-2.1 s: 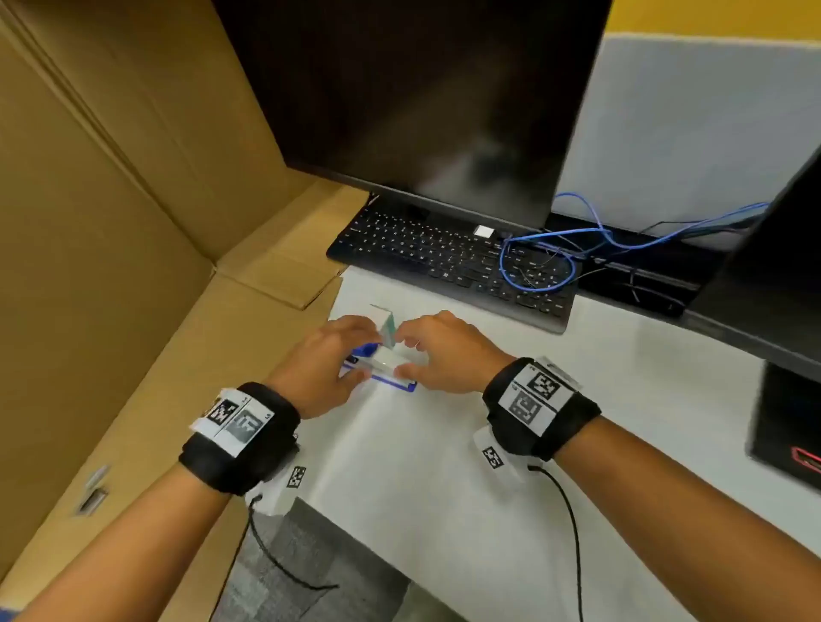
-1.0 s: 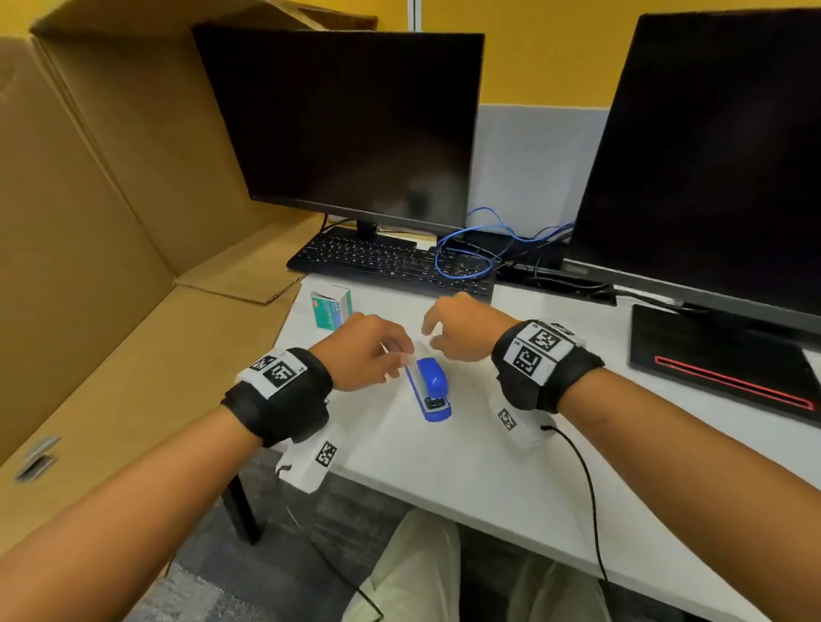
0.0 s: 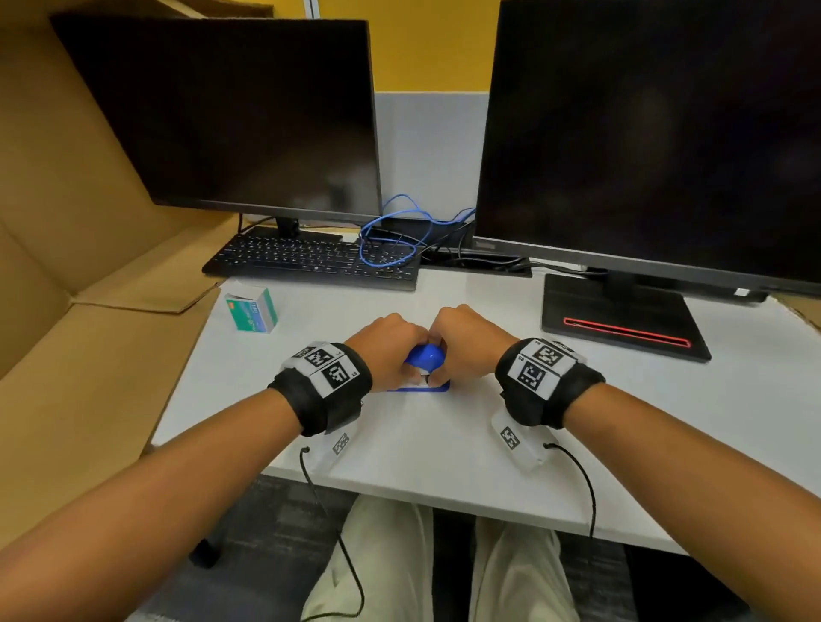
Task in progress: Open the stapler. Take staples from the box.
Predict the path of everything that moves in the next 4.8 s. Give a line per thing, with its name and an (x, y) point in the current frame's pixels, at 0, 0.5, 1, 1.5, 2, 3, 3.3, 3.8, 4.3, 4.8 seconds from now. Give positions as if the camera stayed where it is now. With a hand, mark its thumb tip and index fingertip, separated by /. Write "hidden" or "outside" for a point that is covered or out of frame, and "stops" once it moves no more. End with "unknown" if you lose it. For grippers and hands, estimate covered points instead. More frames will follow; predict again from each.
blue and white stapler: (422, 369) (406, 368) (385, 369) (380, 370) (381, 370) (403, 373) stops
small green and white staple box: (251, 309) (251, 309) (251, 309) (275, 316) (299, 323) (396, 336) (397, 336) (396, 327) (393, 319) (393, 319)
strip of metal staples: hidden hidden hidden hidden hidden hidden hidden (408, 276) (405, 310) (403, 345)
left hand: (431, 374)/(425, 361) (386, 340)/(375, 321) (323, 361)/(318, 351) (273, 294)/(276, 276) (296, 311)/(295, 300) (393, 311)/(391, 297) (397, 340)/(395, 312) (390, 333)/(394, 301) (392, 346)/(388, 341) (399, 346)/(400, 341)
right hand: (431, 386)/(436, 359) (440, 381)/(446, 368) (441, 383)/(446, 369) (441, 380)/(446, 364) (432, 375)/(448, 352) (390, 315)/(387, 316) (390, 320)/(387, 319) (387, 282)/(391, 284) (400, 345)/(400, 345) (405, 352)/(408, 346)

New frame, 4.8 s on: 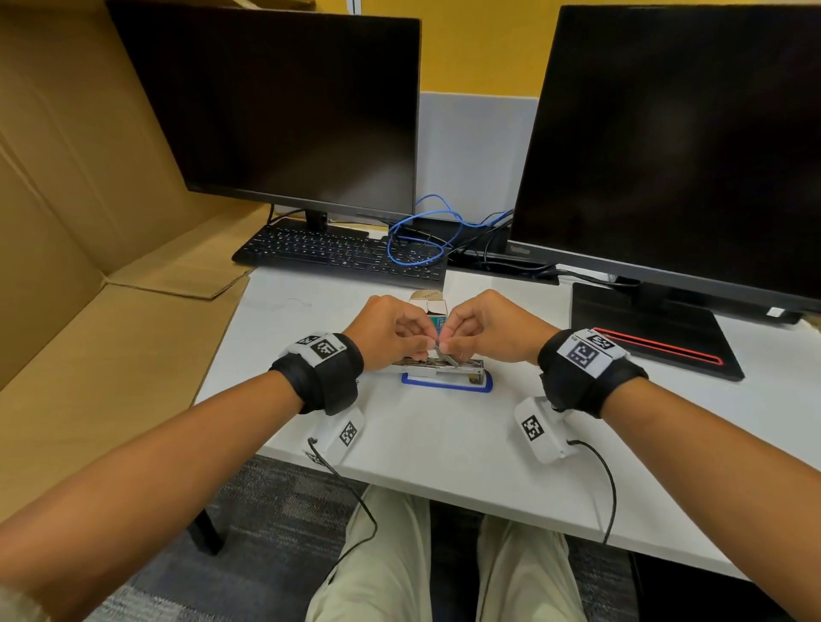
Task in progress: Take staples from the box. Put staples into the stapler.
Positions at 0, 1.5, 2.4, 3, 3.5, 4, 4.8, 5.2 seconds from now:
strip of metal staples: (437, 344) (456, 345) (449, 360) (447, 362) (450, 362) hidden hidden hidden
left hand: (434, 345)/(434, 340) (439, 364)/(438, 350) (441, 365)/(440, 356) (433, 358)/(446, 357) (432, 360)/(446, 359) (428, 366)/(442, 350) (397, 373)/(411, 352) (376, 370)/(375, 359)
right hand: (440, 351)/(442, 345) (468, 343)/(462, 339) (461, 360)/(453, 359) (459, 362)/(454, 359) (463, 369)/(456, 362) (472, 372)/(470, 367) (464, 371)/(457, 360) (464, 368)/(458, 361)

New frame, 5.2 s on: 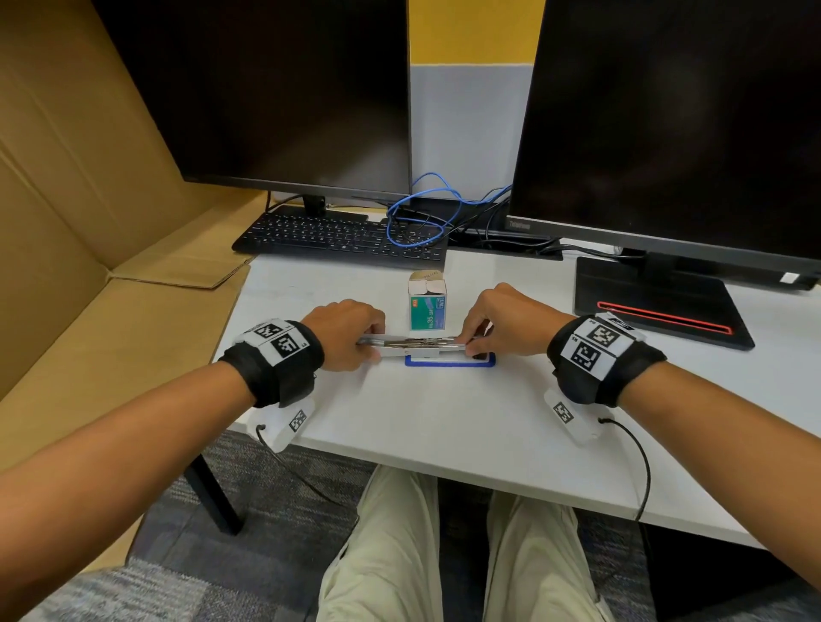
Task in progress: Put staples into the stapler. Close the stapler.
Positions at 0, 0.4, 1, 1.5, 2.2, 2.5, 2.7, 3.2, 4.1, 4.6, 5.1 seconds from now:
blue and white stapler: (434, 349) (432, 344) (444, 333) (453, 333) (460, 346) (454, 346) (454, 346) (454, 345) (452, 345) (444, 337) (374, 316)
small green and white staple box: (427, 307) (427, 307) (427, 307) (427, 307) (427, 307) (437, 308) (432, 303) (431, 300) (428, 297) (365, 294) (314, 288)
left hand: (377, 352)/(376, 341) (396, 330)/(386, 303) (426, 331)/(422, 304) (443, 337)/(448, 309) (452, 345)/(455, 321) (444, 289)/(437, 282) (430, 300)/(428, 268) (436, 277)/(411, 262) (424, 298)/(425, 290) (378, 288)/(365, 286) (334, 285)/(315, 282)
right hand: (465, 346)/(459, 340) (465, 346)/(459, 339) (465, 344)/(462, 339) (470, 356)/(475, 317) (478, 331)/(476, 327) (477, 332)/(475, 327) (476, 332)/(472, 326) (477, 329)/(472, 325) (473, 332)/(470, 329) (445, 338)/(447, 325) (375, 311)/(391, 312)

